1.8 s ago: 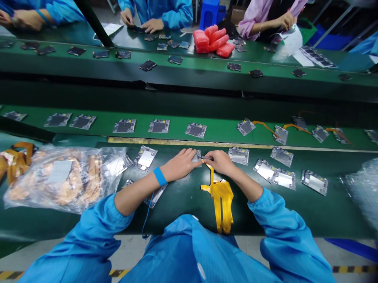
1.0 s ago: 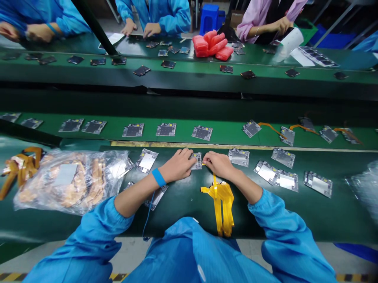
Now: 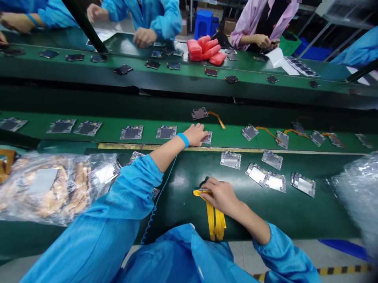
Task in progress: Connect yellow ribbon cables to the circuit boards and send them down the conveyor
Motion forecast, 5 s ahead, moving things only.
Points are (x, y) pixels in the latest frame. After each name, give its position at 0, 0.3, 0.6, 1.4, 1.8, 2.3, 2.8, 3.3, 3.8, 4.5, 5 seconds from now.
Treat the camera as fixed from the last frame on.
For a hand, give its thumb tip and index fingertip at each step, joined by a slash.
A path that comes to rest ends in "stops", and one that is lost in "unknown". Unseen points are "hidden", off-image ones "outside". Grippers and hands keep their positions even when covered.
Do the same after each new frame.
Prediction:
grey circuit board: (205, 138) (202, 139) (193, 160) (188, 170) (184, 167) (184, 167) (183, 165) (184, 165) (188, 170) (202, 113) (202, 113)
grey circuit board: (167, 132) (167, 132) (167, 132) (167, 132) (167, 132) (167, 132) (167, 132) (167, 132) (167, 132) (210, 133) (213, 142)
yellow ribbon cable: hidden hidden (210, 207) (210, 186) (203, 184) (202, 184) (202, 185) (206, 187) (208, 181) (224, 113) (224, 113)
left hand: (199, 142)/(206, 136) (195, 145)/(203, 134) (187, 167)/(193, 154) (188, 173)/(194, 169) (188, 174)/(190, 169) (189, 174)/(192, 169) (191, 172)/(197, 169) (190, 172)/(196, 168) (182, 173)/(185, 167) (198, 139)/(202, 132) (197, 150)/(204, 139)
right hand: (202, 194)/(201, 190) (198, 196)/(199, 195) (200, 194)/(197, 196) (204, 167)/(205, 171) (201, 165)/(200, 167) (199, 165)/(200, 168) (198, 164)/(200, 166) (198, 165)/(198, 166) (202, 162)/(202, 165) (217, 181)/(216, 183) (202, 196)/(200, 191)

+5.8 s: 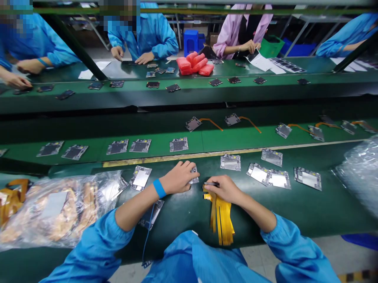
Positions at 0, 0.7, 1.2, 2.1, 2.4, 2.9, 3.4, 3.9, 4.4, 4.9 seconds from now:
grey circuit board: (193, 175) (190, 174) (189, 173) (186, 172) (186, 172) (188, 174) (189, 128) (195, 129) stops
grey circuit board: (178, 145) (178, 145) (178, 145) (178, 145) (178, 145) (178, 145) (178, 145) (212, 141) (196, 151) (186, 177)
yellow ribbon cable: (213, 201) (206, 187) (206, 188) (203, 189) (205, 190) (206, 181) (203, 124) (212, 125) stops
left hand: (189, 182)/(196, 177) (190, 181)/(192, 178) (190, 182)/(192, 178) (192, 181)/(199, 178) (192, 181)/(199, 178) (186, 182)/(189, 175) (198, 143)/(199, 136) (204, 148)/(207, 139) (189, 157)/(193, 148) (179, 187)/(186, 173)
right hand: (205, 186)/(205, 189) (200, 173)/(200, 173) (200, 174)/(200, 175) (197, 171)/(198, 172) (198, 174)/(199, 174) (207, 166)/(208, 170) (214, 186)/(214, 189) (212, 185)/(211, 186) (211, 183)/(207, 181) (210, 189)/(212, 188)

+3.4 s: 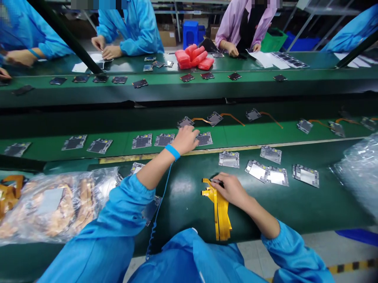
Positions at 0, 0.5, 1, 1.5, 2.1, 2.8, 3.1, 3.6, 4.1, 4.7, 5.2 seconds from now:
grey circuit board: (186, 123) (218, 125) stops
grey circuit board: (204, 139) (209, 138) (194, 147) (186, 173) (189, 173) (188, 173) (189, 172) (188, 172) (188, 171) (186, 173) (166, 119)
yellow ribbon cable: (201, 119) (211, 121) stops
yellow ribbon cable: hidden hidden (212, 198) (213, 204) (210, 191) (205, 186) (205, 186) (206, 187) (206, 190) (204, 181) (180, 115)
left hand: (196, 139)/(197, 132) (203, 145)/(206, 135) (187, 154)/(192, 145) (177, 184)/(184, 169) (185, 179)/(191, 176) (185, 180)/(188, 176) (185, 180)/(187, 176) (187, 179)/(194, 175) (187, 178)/(195, 175) (180, 180)/(186, 173) (172, 132)/(173, 123)
right hand: (212, 183)/(212, 185) (210, 182)/(209, 183) (209, 180)/(205, 178) (208, 185)/(210, 185) (205, 176)/(205, 179) (199, 171)/(199, 174) (199, 171)/(199, 173) (199, 171)/(198, 172) (195, 169)/(195, 172) (202, 168)/(202, 170) (209, 172)/(211, 169)

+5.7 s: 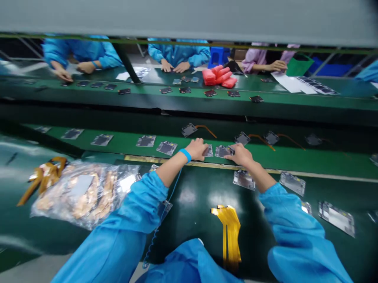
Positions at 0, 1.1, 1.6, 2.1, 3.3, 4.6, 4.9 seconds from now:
grey circuit board: (224, 152) (161, 215) stops
grey circuit board: (206, 150) (143, 189) stops
grey circuit board: (167, 148) (167, 148) (167, 148) (167, 148) (196, 162) (199, 178) (199, 178)
yellow ribbon cable: hidden hidden hidden hidden (221, 206) (215, 192) (215, 192)
left hand: (202, 157)/(206, 148) (149, 195)/(152, 183) unknown
right hand: (225, 156)/(230, 149) (168, 209)/(168, 205) (202, 189)/(202, 190) (220, 214)/(219, 210) (217, 192)/(216, 190) (209, 179)/(210, 182) (209, 179)/(210, 182)

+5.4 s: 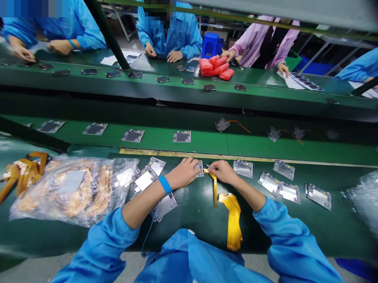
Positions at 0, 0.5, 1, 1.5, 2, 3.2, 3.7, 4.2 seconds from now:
grey circuit board: (199, 169) (199, 169) (199, 168) (199, 167) (198, 169) (197, 136) stops
grey circuit board: (182, 137) (182, 137) (182, 137) (182, 137) (182, 137) (214, 140) (204, 169) (204, 169)
yellow ribbon cable: (214, 182) (214, 181) (213, 180) (216, 185) (216, 178) (225, 128) stops
yellow ribbon cable: hidden hidden hidden hidden hidden (225, 202) (228, 202) (225, 193)
left hand: (195, 176)/(197, 173) (196, 176)/(197, 174) (197, 175)/(204, 172) (196, 175)/(203, 173) (192, 176)/(196, 172) (201, 148)/(207, 135) (188, 175)/(199, 164) (193, 175)/(202, 172)
right hand: (209, 170)/(209, 174) (209, 170)/(209, 173) (208, 169)/(208, 173) (205, 167)/(204, 169) (207, 166)/(208, 168) (222, 203)/(220, 197) (222, 191)/(220, 194) (216, 179)/(219, 183)

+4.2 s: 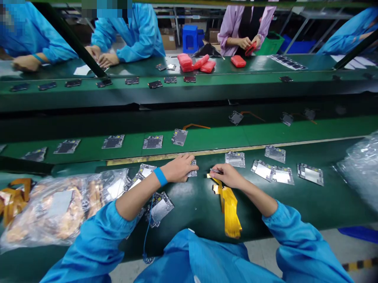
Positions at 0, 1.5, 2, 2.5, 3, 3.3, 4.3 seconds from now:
grey circuit board: (192, 168) (192, 167) (192, 166) (190, 167) (162, 133) (166, 135) (166, 135)
grey circuit board: (153, 142) (153, 142) (153, 142) (153, 142) (153, 142) (178, 139) (192, 172)
yellow ribbon cable: (220, 187) (210, 181) (212, 181) (209, 175) (178, 121) (182, 123) (182, 123)
left hand: (187, 175)/(196, 170) (191, 175)/(199, 170) (191, 174)/(199, 170) (188, 173)/(191, 168) (165, 139)/(160, 131) (177, 146)/(182, 137) (190, 179)/(195, 164)
right hand: (209, 175)/(213, 178) (201, 166)/(201, 167) (200, 165)/(199, 167) (204, 160)/(203, 162) (219, 163)/(220, 166) (222, 173)/(223, 176) (217, 182)/(219, 186)

